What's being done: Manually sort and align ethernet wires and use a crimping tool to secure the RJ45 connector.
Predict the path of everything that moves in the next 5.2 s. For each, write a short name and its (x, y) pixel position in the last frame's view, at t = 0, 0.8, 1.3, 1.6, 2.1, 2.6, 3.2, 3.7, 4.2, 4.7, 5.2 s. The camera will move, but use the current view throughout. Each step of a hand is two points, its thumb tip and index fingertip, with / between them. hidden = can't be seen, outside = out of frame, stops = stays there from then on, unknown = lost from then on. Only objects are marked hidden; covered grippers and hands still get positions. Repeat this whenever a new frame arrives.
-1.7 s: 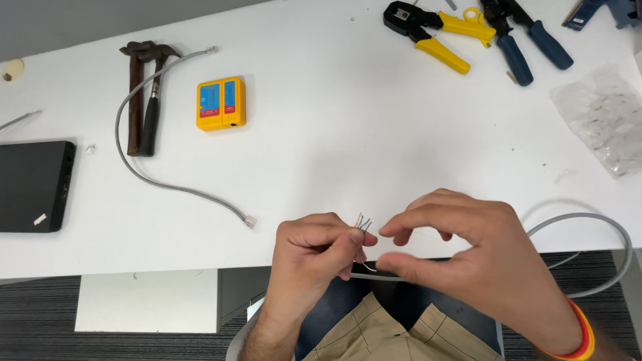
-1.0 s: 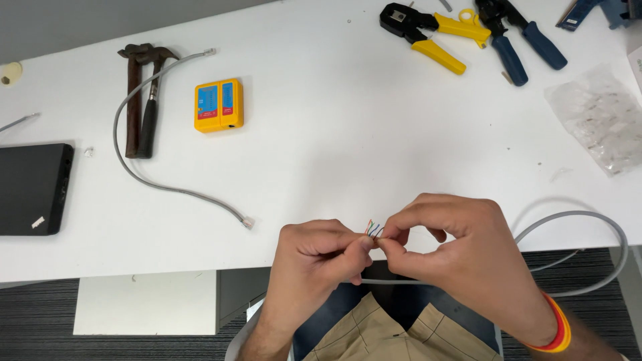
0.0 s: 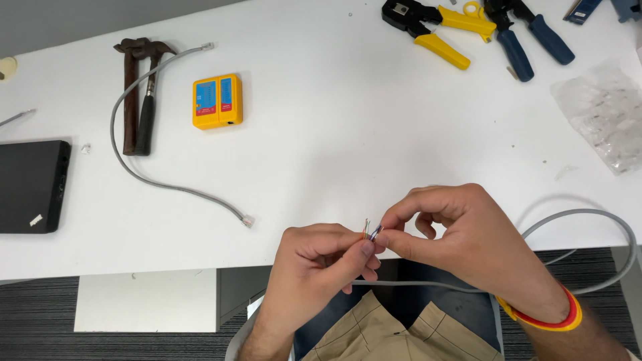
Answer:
gray ethernet cable with exposed wires: (421, 284) (412, 284) (415, 284) (419, 277) (417, 278) (416, 278) (429, 274) (429, 273) (420, 272) (426, 265) (423, 267)
left hand: (364, 244)/(377, 245) (362, 232)/(374, 232) (369, 234)/(376, 229) (370, 231)/(369, 217) (363, 223)/(370, 215) (362, 213)/(373, 209) (369, 221)/(366, 213) (373, 223)/(362, 216) (366, 212)/(372, 197) (368, 217)/(372, 206) (375, 221)/(381, 216)
right hand: (383, 238)/(382, 235) (378, 230)/(375, 228) (385, 228)/(380, 224) (387, 221)/(381, 217) (385, 228)/(380, 220) (385, 223)/(381, 213) (388, 226)/(378, 216) (387, 226)/(378, 216) (391, 215)/(384, 211) (392, 213)/(386, 209) (391, 220)/(387, 215)

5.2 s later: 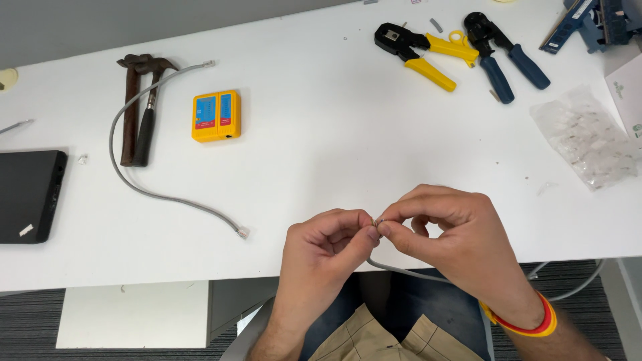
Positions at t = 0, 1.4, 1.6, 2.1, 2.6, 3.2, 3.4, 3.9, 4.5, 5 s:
gray ethernet cable with exposed wires: (416, 275) (413, 281) (415, 281) (420, 281) (421, 283) (422, 280) (423, 280) stops
left hand: (372, 231)/(377, 227) (371, 227)/(376, 226) (373, 229)/(378, 228) (377, 233)/(383, 229) (380, 235)/(387, 233) (378, 240)/(384, 231) (378, 238)/(382, 232) (379, 243)/(382, 239) (382, 239)/(383, 236) (379, 237)/(384, 237)
right hand: (386, 230)/(382, 226) (382, 226)/(376, 223) (384, 227)/(377, 222) (389, 225)/(383, 222) (391, 223)/(384, 222) (388, 228)/(385, 223) (389, 223)/(385, 223) (388, 219)/(382, 227) (397, 237)/(390, 228) (392, 232)/(386, 226)

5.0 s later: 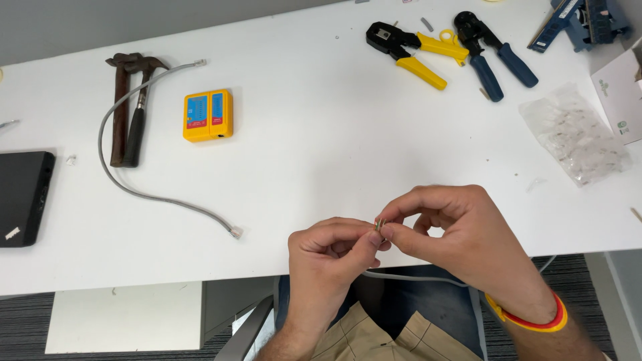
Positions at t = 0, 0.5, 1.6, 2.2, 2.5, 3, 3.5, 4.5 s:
left hand: (375, 234)/(380, 233) (372, 234)/(385, 228) (379, 240)/(384, 226) (379, 238)/(380, 225) (382, 240)/(381, 226) (378, 232)/(356, 226) (379, 236)/(345, 226) (384, 238)/(398, 234)
right hand: (388, 229)/(382, 222) (395, 225)/(388, 219) (393, 226)/(389, 220) (393, 224)/(385, 217) (394, 224)/(389, 221) (397, 227)/(394, 234) (393, 228)/(390, 228) (394, 230)/(391, 227)

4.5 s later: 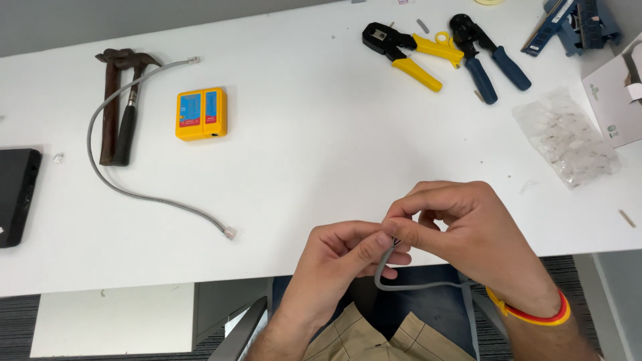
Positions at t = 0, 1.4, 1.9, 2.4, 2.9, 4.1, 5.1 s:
gray ethernet cable with exposed wires: (419, 287) (416, 277) (417, 278) (422, 279) (426, 275) (428, 277) (430, 281)
left hand: (381, 235)/(394, 231) (378, 238)/(387, 235) (377, 241)/(389, 239) (382, 246)/(390, 246) (380, 236)/(400, 252) (396, 258)/(405, 257) (390, 246)/(401, 249)
right hand: (391, 226)/(387, 224) (394, 231)/(388, 231) (390, 235)/(383, 234) (389, 238)/(384, 237) (394, 229)/(389, 229) (404, 241)/(402, 241) (408, 238)/(406, 237)

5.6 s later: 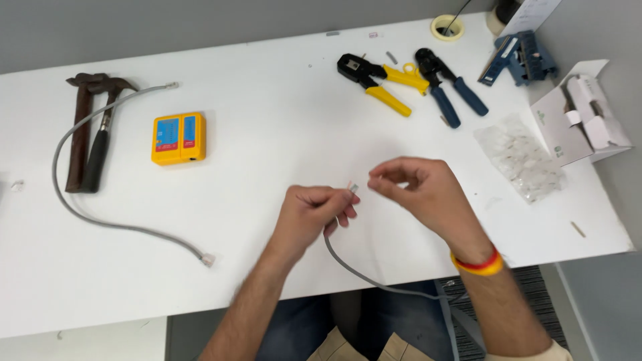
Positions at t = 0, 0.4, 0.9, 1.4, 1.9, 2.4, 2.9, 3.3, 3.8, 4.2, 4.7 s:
gray ethernet cable with exposed wires: (366, 280) (349, 246) (334, 213) (327, 208) (325, 214) (325, 217) (325, 219) (321, 212) (315, 216) (317, 226) (315, 223)
yellow-handled black crimping tool: (379, 80) (379, 80) (344, 74) (309, 89) (307, 101) (313, 108) (324, 113) (357, 110) (351, 122) stops
left hand: (347, 193)/(356, 202) (330, 133)/(335, 142) (330, 121)/(336, 131) (323, 121)/(330, 130) (326, 120)/(329, 134) (330, 125)/(333, 136) (332, 126)/(335, 137) (326, 123)/(329, 136) (327, 134)/(329, 144) (329, 143)/(328, 153) (328, 142)/(327, 153)
right hand: (375, 183)/(375, 178) (370, 117)/(389, 86) (364, 124)/(388, 93) (363, 109)/(344, 127) (353, 115)/(336, 135) (353, 124)/(337, 138) (349, 123)/(338, 139) (363, 131)/(379, 113) (343, 142)/(343, 107) (344, 149)/(340, 139) (342, 149)/(339, 137)

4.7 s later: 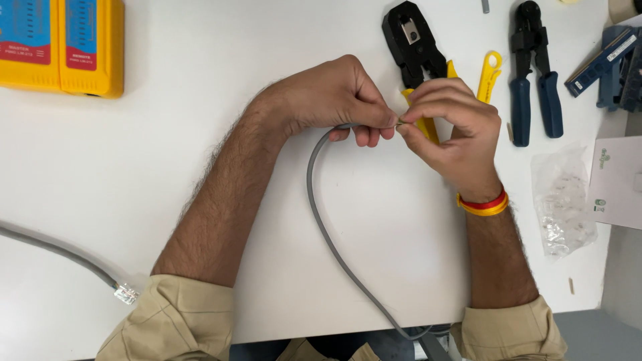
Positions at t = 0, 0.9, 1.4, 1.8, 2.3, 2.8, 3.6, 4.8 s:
gray ethernet cable with exposed wires: (330, 244) (343, 251) (347, 239) (357, 244) stops
left hand: (393, 121)/(383, 135) (403, 110)/(398, 121) (402, 86)/(400, 105) (408, 93)/(408, 108) (408, 100)/(407, 114) stops
right hand: (400, 127)/(408, 110) (418, 109)/(413, 108) (411, 132)/(479, 78) (431, 105)/(436, 94) (430, 103)/(429, 92) (418, 109)/(421, 106) stops

